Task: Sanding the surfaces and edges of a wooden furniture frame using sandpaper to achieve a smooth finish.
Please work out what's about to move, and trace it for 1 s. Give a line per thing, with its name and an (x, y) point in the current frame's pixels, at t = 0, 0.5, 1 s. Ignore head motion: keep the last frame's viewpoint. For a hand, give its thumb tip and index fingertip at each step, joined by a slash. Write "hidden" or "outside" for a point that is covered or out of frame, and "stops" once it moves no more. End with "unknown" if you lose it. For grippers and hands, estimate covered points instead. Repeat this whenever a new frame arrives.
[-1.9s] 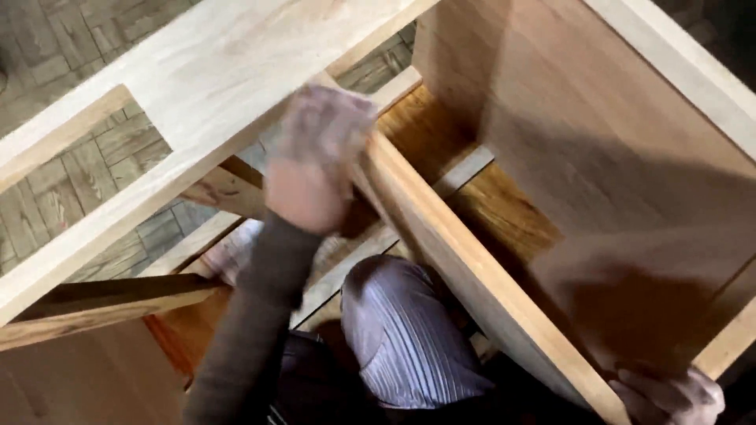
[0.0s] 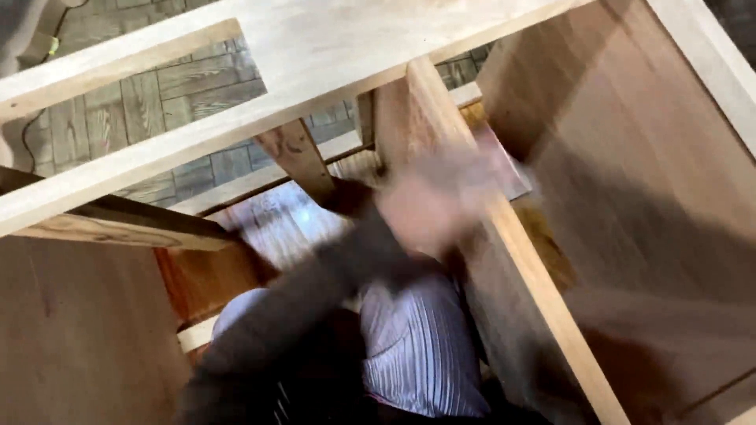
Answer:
reddish-brown sandpaper piece: (502, 165) (569, 320) (561, 271)
left hand: (474, 193)/(507, 177) (526, 309)/(552, 300) (543, 313)/(571, 291)

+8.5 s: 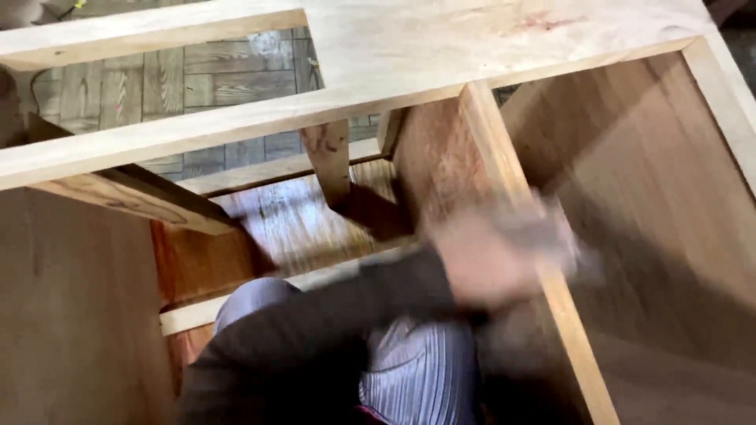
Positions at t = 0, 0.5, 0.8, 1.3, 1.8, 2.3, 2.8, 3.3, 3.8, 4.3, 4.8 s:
reddish-brown sandpaper piece: (565, 242) (438, 131) (383, 142) (320, 224) (282, 37) outside outside outside (57, 14) outside (281, 85)
left hand: (547, 263)/(571, 246) (427, 156)/(430, 124) (370, 157)/(380, 134) (271, 246)/(313, 226) (18, 130)/(10, 101) outside outside outside outside outside outside

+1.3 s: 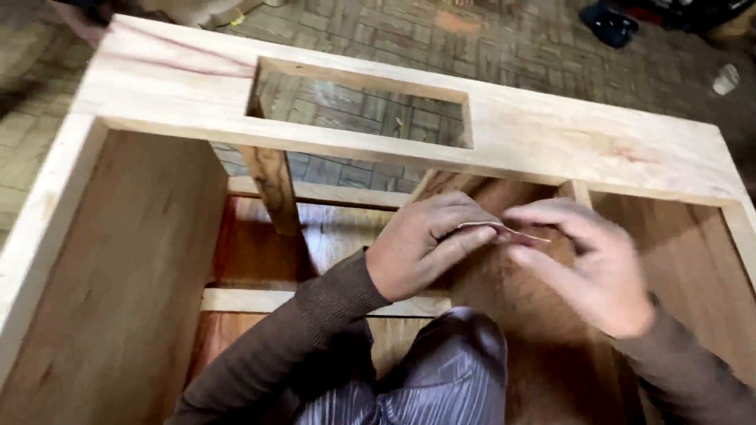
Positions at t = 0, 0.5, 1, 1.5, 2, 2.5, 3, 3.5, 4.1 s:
reddish-brown sandpaper piece: (506, 233) (501, 110) (519, 92) (387, 56) (368, 53) (300, 41) (487, 69) (449, 135) (481, 135)
left hand: (490, 234)/(508, 231) (313, 111)/(315, 93) (233, 74)/(188, 44) (229, 56)/(189, 28) (223, 54)/(191, 32) (226, 53)/(192, 29) (226, 59)/(197, 40) (222, 62)/(195, 49) (218, 62)/(195, 45)
right hand: (512, 254)/(513, 216) (515, 113)/(515, 115) (514, 105)/(513, 93) (370, 58)/(375, 61) (364, 54)/(368, 68) (293, 45)/(311, 64) (497, 65)/(481, 77) (455, 153)/(445, 138) (487, 153)/(477, 138)

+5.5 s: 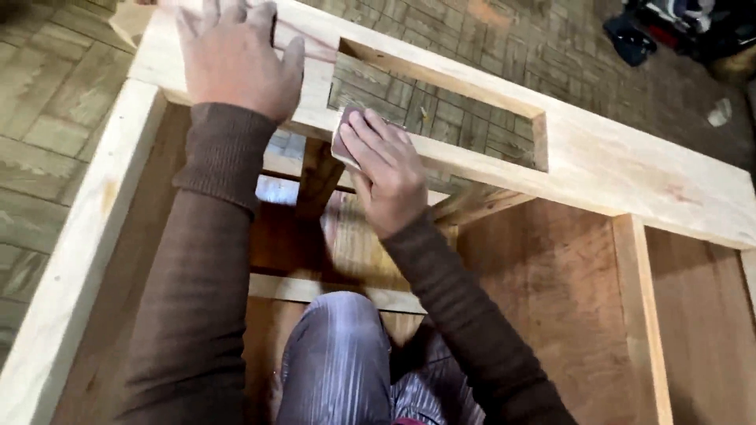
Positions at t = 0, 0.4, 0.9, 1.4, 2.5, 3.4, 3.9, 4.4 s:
reddish-brown sandpaper piece: (351, 135) (524, 168) (530, 169) (539, 170) (572, 133) (628, 130) (556, 91) (574, 99)
left hand: (302, 34)/outside (300, 32)/outside (348, 83)/(315, 33) outside (360, 82)/(329, 30) (375, 71)/(329, 14) (371, 56)/(320, 0) outside
right hand: (361, 153)/(345, 128) (526, 193)/(520, 180) (526, 187)/(528, 173) (527, 192)/(530, 176) (568, 132)/(548, 132) (625, 132)/(618, 124) (554, 97)/(539, 84) (570, 110)/(567, 99)

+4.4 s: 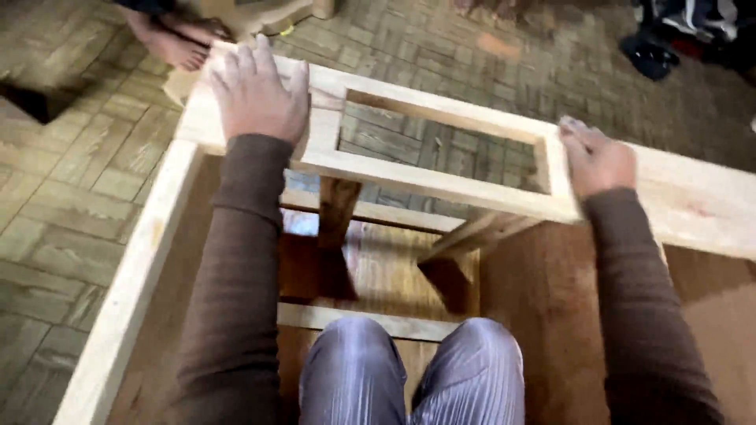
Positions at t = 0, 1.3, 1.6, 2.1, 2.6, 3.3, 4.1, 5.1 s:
reddish-brown sandpaper piece: (569, 124) (291, 90) (307, 97) (250, 48) (312, 133) (324, 150) (306, 151) (209, 102)
left hand: (301, 63)/(259, 33) (203, 58)/(160, 25) (207, 49)/(178, 25) (192, 51)/(186, 21) (131, 41)/(161, 35) (85, 89)/(80, 72) (79, 97)/(87, 81) (77, 96)/(80, 71)
right hand: (565, 135)/(563, 124) (280, 99)/(275, 77) (312, 112)/(302, 93) (241, 68)/(228, 54) (326, 157)/(311, 141) (338, 175)/(318, 153) (317, 176)/(302, 156) (211, 113)/(209, 124)

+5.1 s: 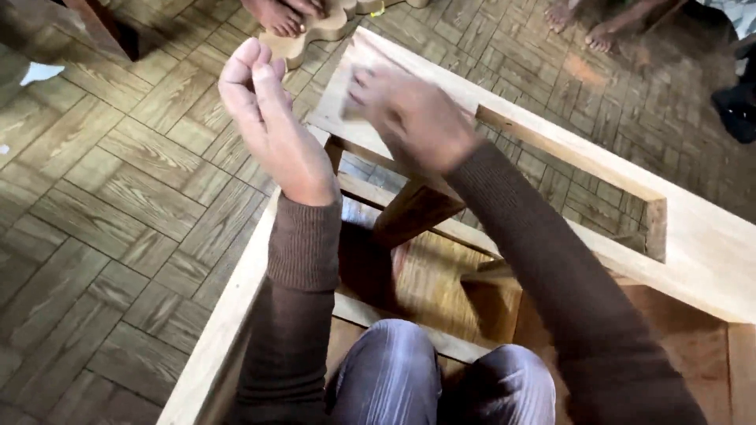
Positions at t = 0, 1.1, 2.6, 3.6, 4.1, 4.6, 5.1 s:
reddish-brown sandpaper piece: (356, 97) (295, 101) (697, 237) (705, 287) (547, 217) (642, 246) (525, 221)
left hand: (255, 73)/(258, 47) (241, 73)/(247, 48) (263, 74)/(265, 55) (284, 70)/(280, 53) (280, 73)/(273, 53) (295, 76)/(291, 61) (475, 213)/(460, 172)
right hand: (358, 109)/(345, 118) (310, 125)/(290, 100) (705, 238)/(692, 246) (710, 302)/(707, 282) (539, 241)/(530, 217) (652, 267)/(642, 246) (549, 224)/(537, 200)

